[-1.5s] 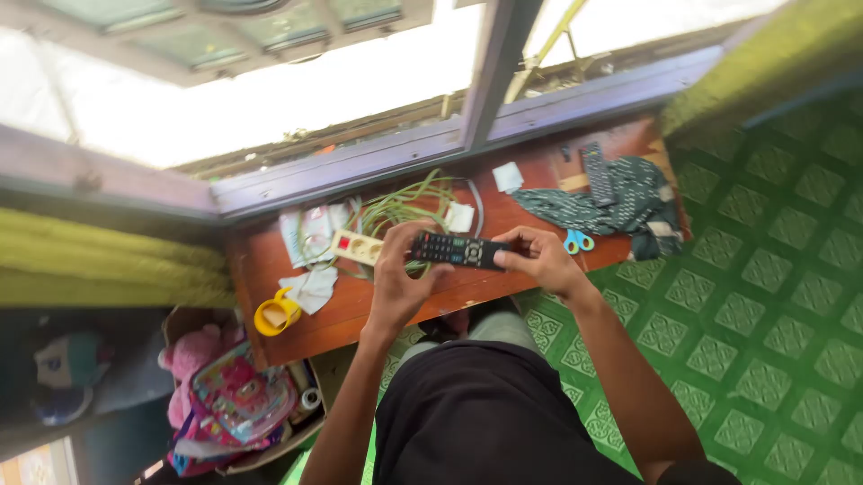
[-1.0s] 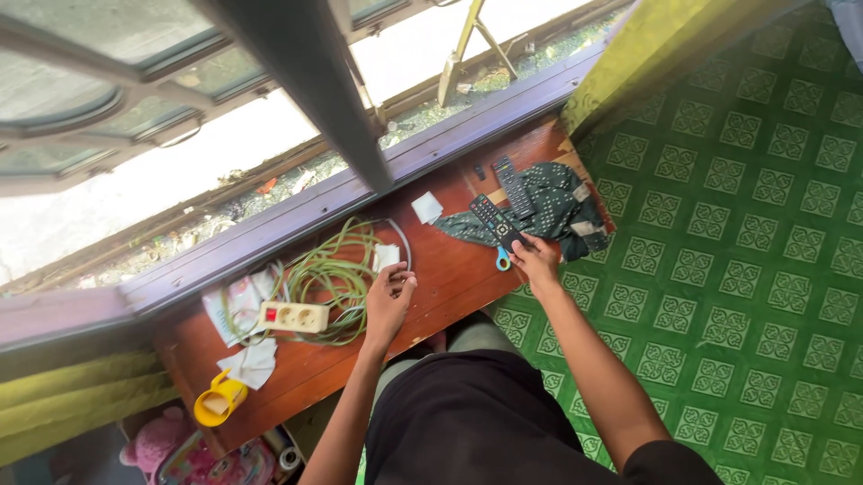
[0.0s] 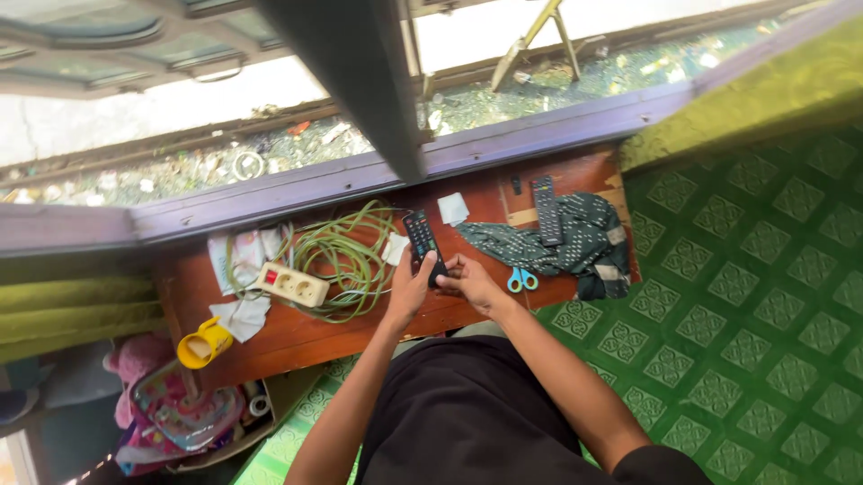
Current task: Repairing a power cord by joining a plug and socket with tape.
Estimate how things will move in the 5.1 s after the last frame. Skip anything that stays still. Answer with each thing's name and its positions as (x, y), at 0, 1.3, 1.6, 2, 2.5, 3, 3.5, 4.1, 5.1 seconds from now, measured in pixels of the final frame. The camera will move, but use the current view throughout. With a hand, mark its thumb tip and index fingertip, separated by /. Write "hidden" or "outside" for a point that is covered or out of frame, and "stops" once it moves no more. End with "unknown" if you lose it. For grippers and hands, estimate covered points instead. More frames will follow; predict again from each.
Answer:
black remote with coloured buttons: (425, 248) (363, 308) (366, 306) (376, 306) (385, 301) (392, 294) (396, 302) (397, 312) (438, 277)
folded white wipe: (453, 207) (396, 279) (381, 317) (407, 310) (408, 304) (413, 297) (413, 300) (409, 278) (482, 235)
left hand: (431, 254)/(427, 244) (372, 314)/(351, 280) (381, 324)/(353, 285) (391, 325)/(364, 286) (397, 320)/(376, 280) (404, 315)/(384, 273) (408, 323)/(389, 281) (408, 324)/(395, 284) (443, 283)/(437, 250)
right hand: (439, 279)/(445, 271) (389, 279)/(388, 268) (376, 324)/(373, 305) (403, 313)/(402, 297) (408, 302)/(399, 288) (408, 297)/(403, 285) (409, 298)/(405, 287) (405, 274)/(399, 266) (489, 221)/(495, 212)

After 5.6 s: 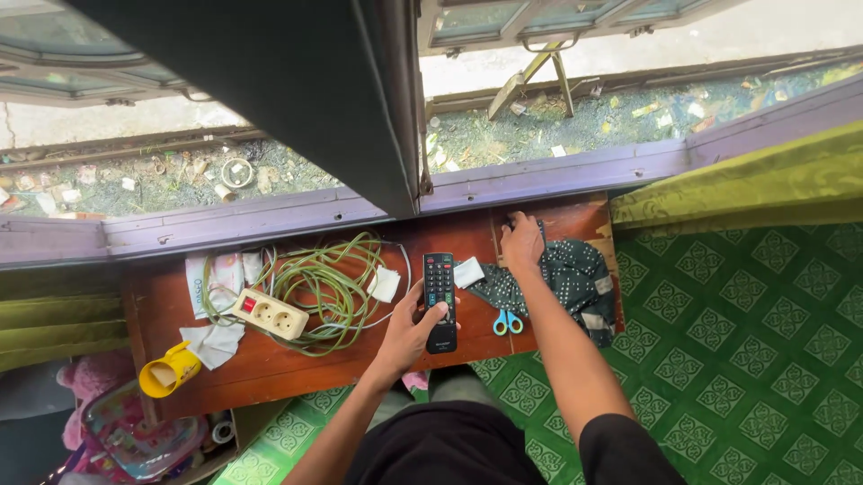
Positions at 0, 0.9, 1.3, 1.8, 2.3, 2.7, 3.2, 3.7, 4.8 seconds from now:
black remote with coloured buttons: (440, 302) (393, 330) (349, 343) (286, 373) (261, 399) (254, 417) (233, 447) (231, 450) (330, 365)
small black brush: (511, 221) (465, 235) (304, 396) (185, 456) (195, 435) outside outside outside (293, 426)
left hand: (444, 305)/(447, 281) (396, 334)/(400, 302) (354, 356)/(343, 314) (290, 395)/(283, 340) (252, 435)/(253, 352) (243, 459)/(244, 368) outside/(228, 396) outside/(215, 396) (323, 402)/(315, 316)
right hand: (504, 225)/(511, 215) (469, 237)/(473, 230) (356, 365)/(365, 362) (299, 394)/(298, 392) (294, 380)/(299, 367) (261, 427)/(261, 411) outside outside (364, 362)/(367, 349)

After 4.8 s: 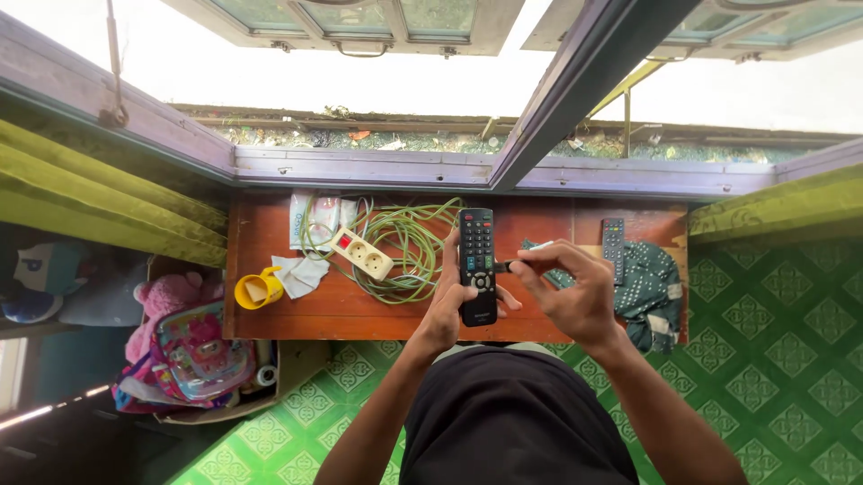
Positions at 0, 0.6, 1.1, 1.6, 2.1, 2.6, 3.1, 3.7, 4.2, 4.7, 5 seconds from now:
black remote with coloured buttons: (477, 267) (508, 272) (518, 269) (526, 264) (524, 262) (524, 261) (526, 263) (523, 262) (518, 260) stops
small black brush: (504, 267) (534, 247) (558, 231) (561, 232) (544, 237) (542, 241) (542, 242) (538, 252) stops
left hand: (470, 295)/(466, 223) (504, 283)/(504, 235) (516, 281)/(520, 231) (524, 277)/(526, 229) (524, 278)/(522, 228) (525, 278)/(521, 227) (526, 280)/(523, 230) (522, 278)/(521, 227) (516, 269)/(514, 225) (508, 253)/(520, 232) (504, 248)/(506, 232)
right hand: (517, 264)/(523, 252) (561, 244)/(567, 234) (560, 239)/(573, 229) (561, 240)/(570, 234) (551, 246)/(555, 235) (547, 248)/(556, 247) (552, 244)/(558, 242) (551, 248)/(558, 247) (541, 257)/(543, 249) (546, 248)/(549, 241) (546, 251)/(550, 241)

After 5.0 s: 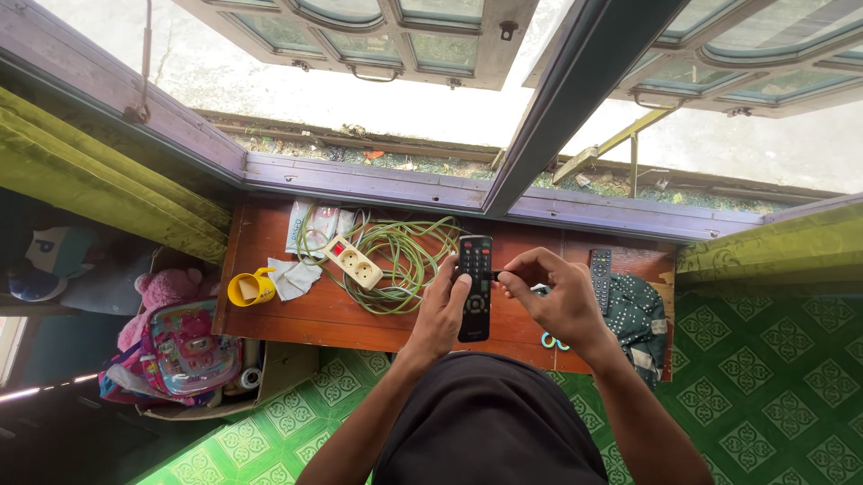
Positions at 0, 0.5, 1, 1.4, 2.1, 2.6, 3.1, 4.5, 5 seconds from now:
black remote with coloured buttons: (473, 288) (470, 294) (472, 294) (471, 294) (461, 301) (459, 310) (465, 320) (425, 322) (432, 320)
small black brush: (492, 276) (489, 276) (490, 278) (498, 264) (485, 271) (477, 280) (482, 273) (440, 299) (448, 305)
left hand: (464, 274)/(470, 260) (468, 273)/(468, 270) (462, 276)/(468, 267) (460, 276)/(469, 266) (447, 283)/(456, 267) (448, 294)/(458, 276) (450, 311)/(457, 284) (375, 309)/(433, 277) (387, 305)/(436, 271)
right hand: (502, 281)/(508, 272) (494, 284)/(499, 281) (498, 277)/(505, 274) (510, 266)/(514, 261) (491, 278)/(496, 277) (480, 288)/(484, 283) (485, 283)/(490, 276) (438, 309)/(447, 306) (451, 310)/(462, 306)

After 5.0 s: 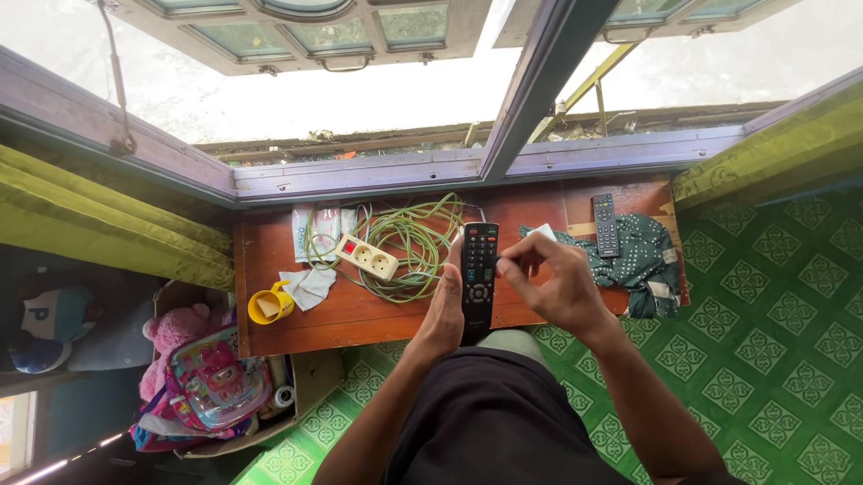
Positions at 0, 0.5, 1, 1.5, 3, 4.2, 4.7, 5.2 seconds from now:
black remote with coloured buttons: (479, 280) (482, 283) (519, 266) (558, 265) (588, 221) stops
folded white wipe: (465, 240) (465, 240) (465, 240) (465, 240) (465, 240) (495, 206) (505, 223) (488, 230)
small black brush: (498, 257) (519, 247) (558, 268) (581, 278) (542, 227) (535, 202) stops
cream power strip with red switch: (367, 257) (367, 257) (367, 257) (367, 257) (367, 257) (367, 257) (357, 245) (315, 260)
left hand: (444, 269)/(473, 231) (470, 263)/(489, 235) (544, 264)/(528, 230) (591, 260)/(577, 233) (518, 263)/(512, 257) (461, 278)/(457, 274) (388, 242)/(345, 264) (343, 270)/(336, 264)
right hand: (502, 261)/(511, 255) (529, 252)/(538, 246) (574, 271)/(574, 266) (583, 277)/(589, 259) (553, 224)/(557, 213) (509, 212)/(510, 204) (506, 246)/(503, 235) (412, 270)/(407, 256)

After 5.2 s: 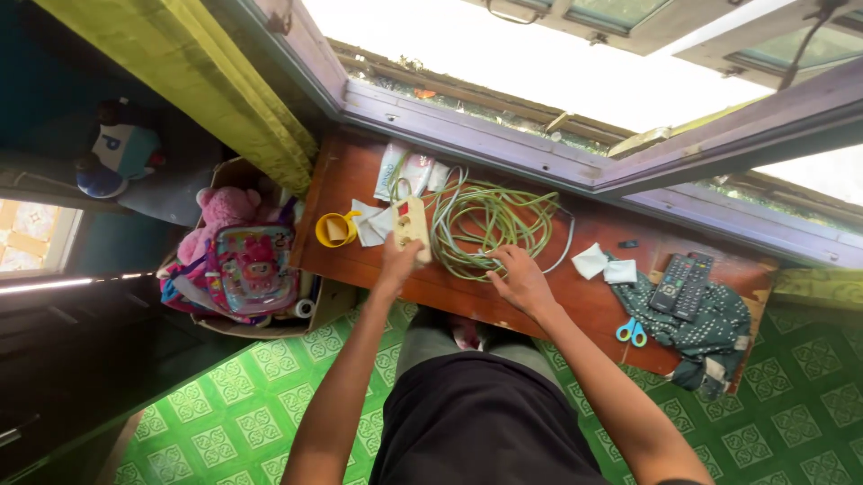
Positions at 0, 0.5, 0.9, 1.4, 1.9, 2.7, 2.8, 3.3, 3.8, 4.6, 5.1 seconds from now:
cream power strip with red switch: (410, 228) (369, 226) (369, 223) (374, 235) (325, 285) (325, 285) (325, 285) (325, 285) (325, 285) hidden hidden
coiled green cable: (492, 230) (483, 226) (493, 234) (496, 250) (498, 252) (494, 246) (494, 245) (495, 252) (499, 247) (494, 237) (494, 239)
white cord with plug: (566, 247) (566, 247) (456, 204) (460, 208) (461, 203) (441, 193) (437, 193) (434, 208) (462, 194) (469, 185) (467, 189)
left hand: (421, 242)/(412, 231) (397, 252)/(367, 225) (402, 240)/(368, 217) (406, 244)/(381, 211) (436, 205)/(438, 215) (426, 206)/(436, 209) (419, 203)/(430, 199) (392, 171)/(388, 168) (425, 215)/(421, 202) (423, 210)/(418, 201) (422, 196)/(411, 183)
right hand: (491, 274)/(492, 258) (481, 265)/(480, 254) (522, 242)/(517, 241) (520, 260)/(515, 264) (499, 292)/(491, 287) (435, 296)/(449, 251) (451, 286)/(462, 252) (475, 295)/(472, 274) (496, 272)/(495, 253) (526, 251)/(522, 235) (519, 258)/(524, 259)

